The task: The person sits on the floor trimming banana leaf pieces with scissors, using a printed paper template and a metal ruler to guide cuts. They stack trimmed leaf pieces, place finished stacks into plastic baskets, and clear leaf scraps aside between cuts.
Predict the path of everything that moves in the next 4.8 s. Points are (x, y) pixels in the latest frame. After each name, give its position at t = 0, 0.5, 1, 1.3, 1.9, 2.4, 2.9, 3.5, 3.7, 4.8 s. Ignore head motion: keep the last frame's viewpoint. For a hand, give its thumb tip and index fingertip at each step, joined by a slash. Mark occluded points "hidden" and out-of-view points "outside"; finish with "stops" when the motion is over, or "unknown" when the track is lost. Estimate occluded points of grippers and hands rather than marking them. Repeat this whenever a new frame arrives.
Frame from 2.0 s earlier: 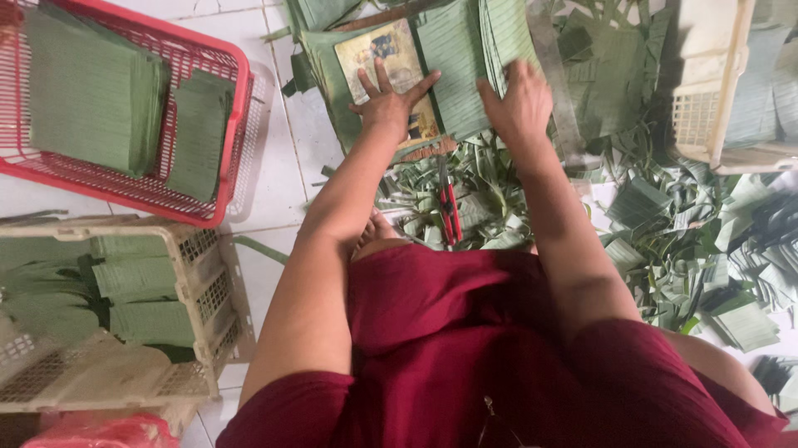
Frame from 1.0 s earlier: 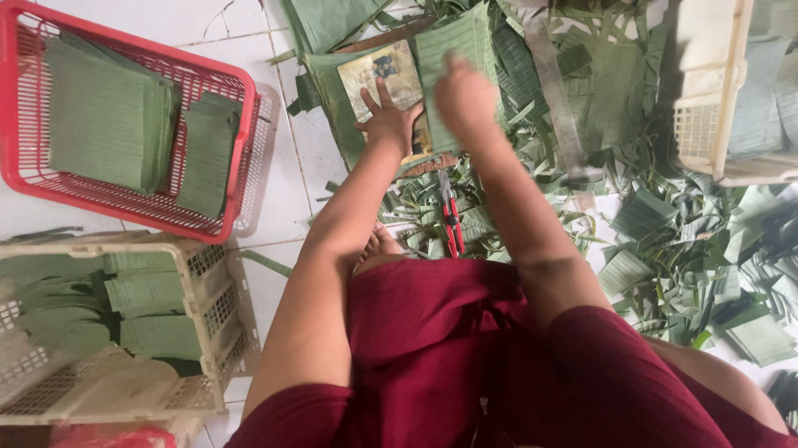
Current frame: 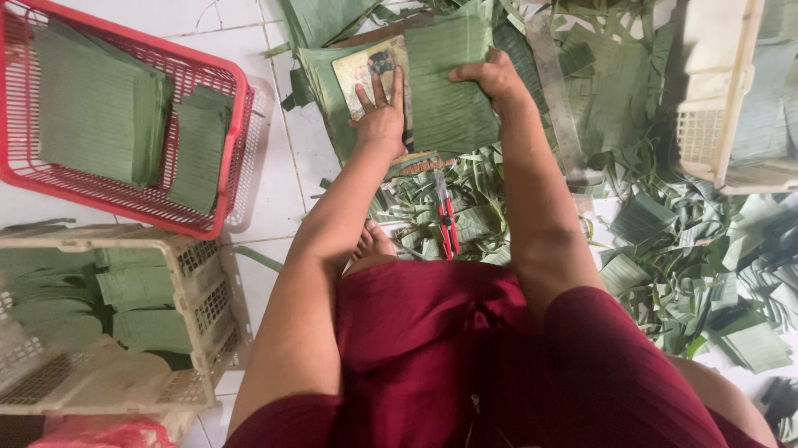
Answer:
yellow printed paper template: (378, 96) (378, 96) (378, 96) (378, 96) (378, 96) (378, 96) (378, 96) (366, 102) (366, 78) (373, 110)
square banana leaf stack: (359, 103) (359, 103) (359, 103) (359, 103) (359, 103) (359, 103) (359, 103) (346, 70) (402, 51) (369, 106)
rectangular banana leaf offcut stack: (451, 81) (611, 72) stops
left hand: (403, 151)/(398, 69) (403, 156)/(390, 78) (400, 152)/(389, 77) (401, 107)/(398, 67) (430, 132)/(418, 90) (426, 118)/(411, 83) (420, 117)/(410, 82) (444, 182)/(445, 159) (372, 124)/(393, 121) (360, 134)/(357, 124)
right hand: (453, 71)/(460, 48) (626, 61)/(632, 46) (620, 69)/(627, 50) outside (303, 60)/(311, 36) (309, 81)/(348, 63) (380, 90)/(354, 59) (401, 79)/(400, 42) (433, 80)/(451, 51) (388, 115)/(417, 88)

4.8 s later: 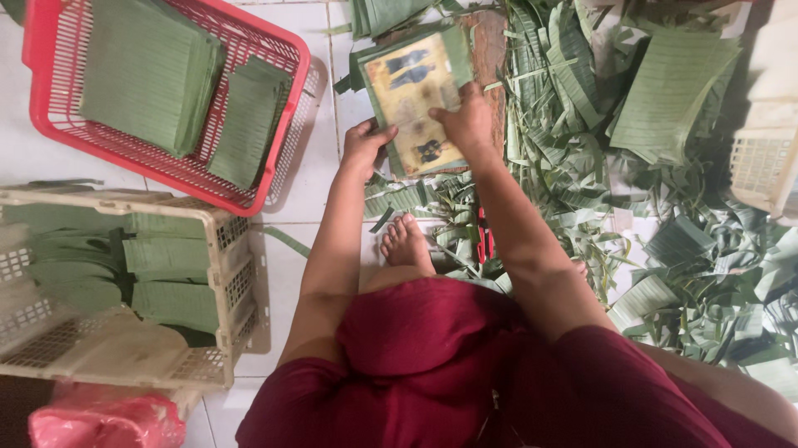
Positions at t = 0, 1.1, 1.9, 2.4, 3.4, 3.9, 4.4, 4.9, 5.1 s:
red utility knife: (484, 230) (484, 230) (484, 230) (488, 209) (474, 69) (468, 68) (485, 137) (498, 196) (506, 171)
left hand: (398, 126)/(394, 117) (382, 116)/(388, 112) (434, 139)/(435, 72) (433, 141)/(432, 68) (444, 148)/(428, 72) stops
right hand: (429, 111)/(461, 87) (442, 106)/(472, 85) (463, 100)/(479, 96) (482, 230)/(488, 222) (460, 76)/(476, 69) (451, 73)/(469, 61) (469, 149)/(487, 138) (488, 209)/(500, 206) (495, 188)/(507, 181)

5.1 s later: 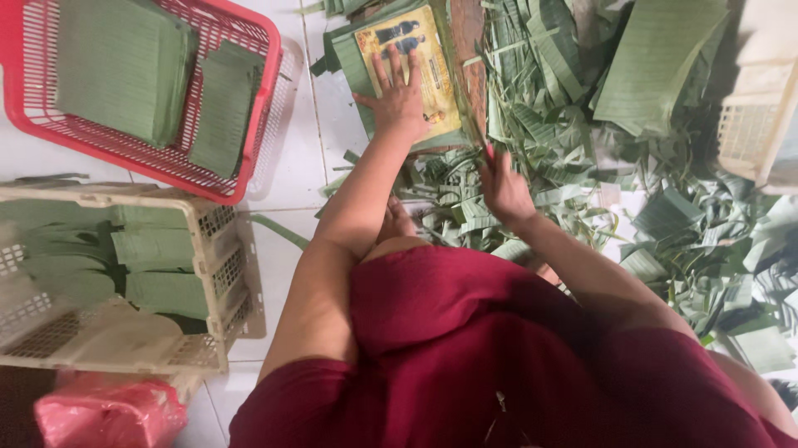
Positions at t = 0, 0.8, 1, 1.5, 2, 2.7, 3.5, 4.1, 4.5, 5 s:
red utility knife: (487, 149) (443, 36) (445, 45) (482, 172) (456, 47) (472, 144) (486, 58) (475, 67) (538, 94) (475, 141)
right hand: (483, 168)/(496, 159) (430, 41)/(449, 29) (433, 52)/(452, 36) (477, 186)/(490, 179) (446, 56)/(462, 48) (465, 157)/(481, 145) (472, 64)/(483, 64) (465, 92)/(464, 82) (525, 98)/(539, 102) (469, 155)/(483, 152)

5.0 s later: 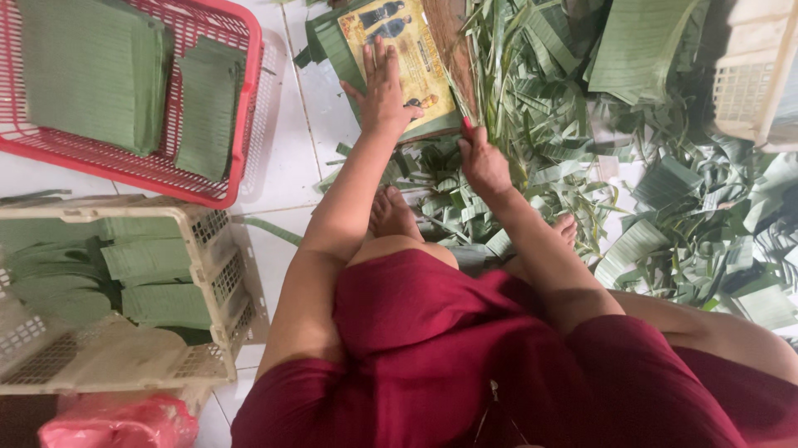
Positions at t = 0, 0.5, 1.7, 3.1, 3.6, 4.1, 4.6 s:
square banana leaf stack: (385, 70) (385, 70) (385, 70) outside outside outside outside
red utility knife: (468, 124) (486, 123) (485, 129) (538, 101) stops
left hand: (421, 115)/(389, 47) (420, 115)/(387, 46) (418, 113)/(387, 47) (291, 1)/(267, 12) (307, 30)/(330, 5) outside (401, 20)/outside
right hand: (462, 139)/(476, 135) (475, 134)/(486, 133) (479, 142)/(489, 140) (417, 61)/(386, 32) outside outside outside

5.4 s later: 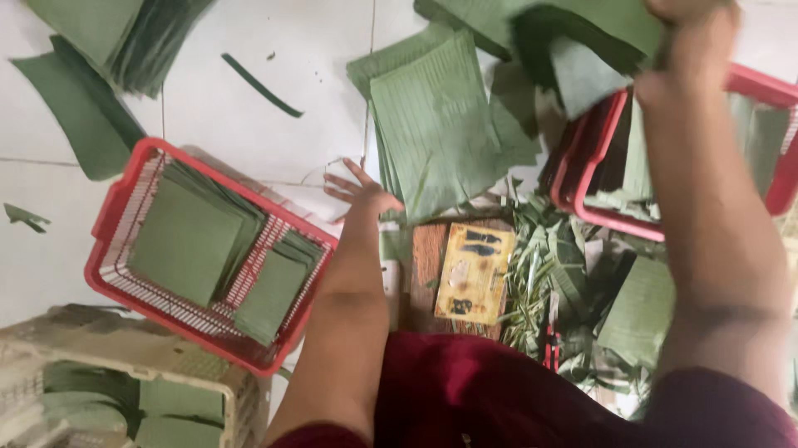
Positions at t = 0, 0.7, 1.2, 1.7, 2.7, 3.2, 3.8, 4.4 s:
square banana leaf stack: (586, 31) (498, 3) (500, 16) (500, 16) hidden hidden hidden hidden
large banana leaf stack: (434, 124) (434, 124) (434, 124) (425, 123) (485, 218) (478, 243) (448, 226) (425, 222)
left hand: (406, 202)/(338, 161) (410, 216)/(339, 178) (409, 216)/(341, 174) (410, 213)/(342, 171) (382, 137)/(372, 138) (453, 248)/(449, 220) (418, 236)/(406, 214) (404, 236)/(394, 214)
right hand: outside outside (475, 83)/(491, 74) (442, 101)/(467, 80) (532, 176)/(542, 147) (486, 244)/(499, 215) (467, 246)/(479, 221) (460, 242)/(485, 214)

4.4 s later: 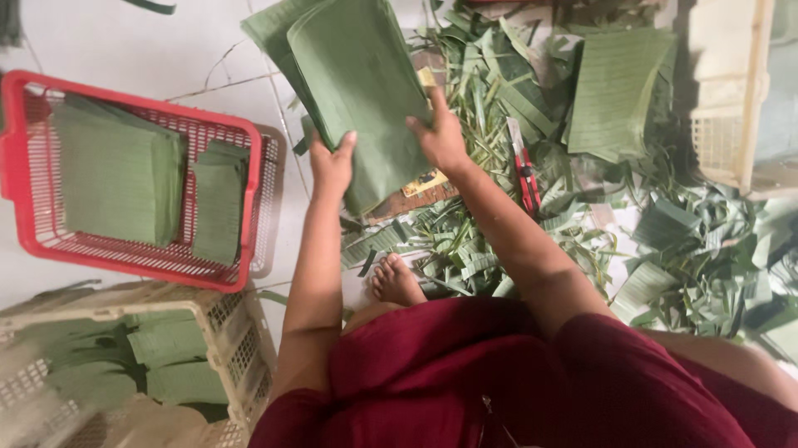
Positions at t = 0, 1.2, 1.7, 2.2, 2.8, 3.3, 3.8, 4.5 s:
rectangular banana leaf offcut stack: (617, 93) (617, 93) (617, 93) (617, 93) (617, 93) (617, 93) (602, 83) (618, 74)
large banana leaf stack: (355, 93) (250, 42) (251, 55) stops
small narrow banana leaf stack: outside outside outside outside (400, 122) (394, 117) (394, 117) (414, 127)
left hand: (354, 134)/(336, 115) (251, 71)/(181, 77) (368, 153)/(341, 126) (350, 189)/(354, 160) (372, 185)/(338, 149) (367, 175)/(334, 146) (358, 130)/(327, 110) (387, 99)/(380, 77)
right hand: (415, 124)/(431, 83) outside outside outside (425, 123)/(422, 84) (599, 103)/(642, 94) (568, 93)/(659, 79) (591, 93)/(668, 76)

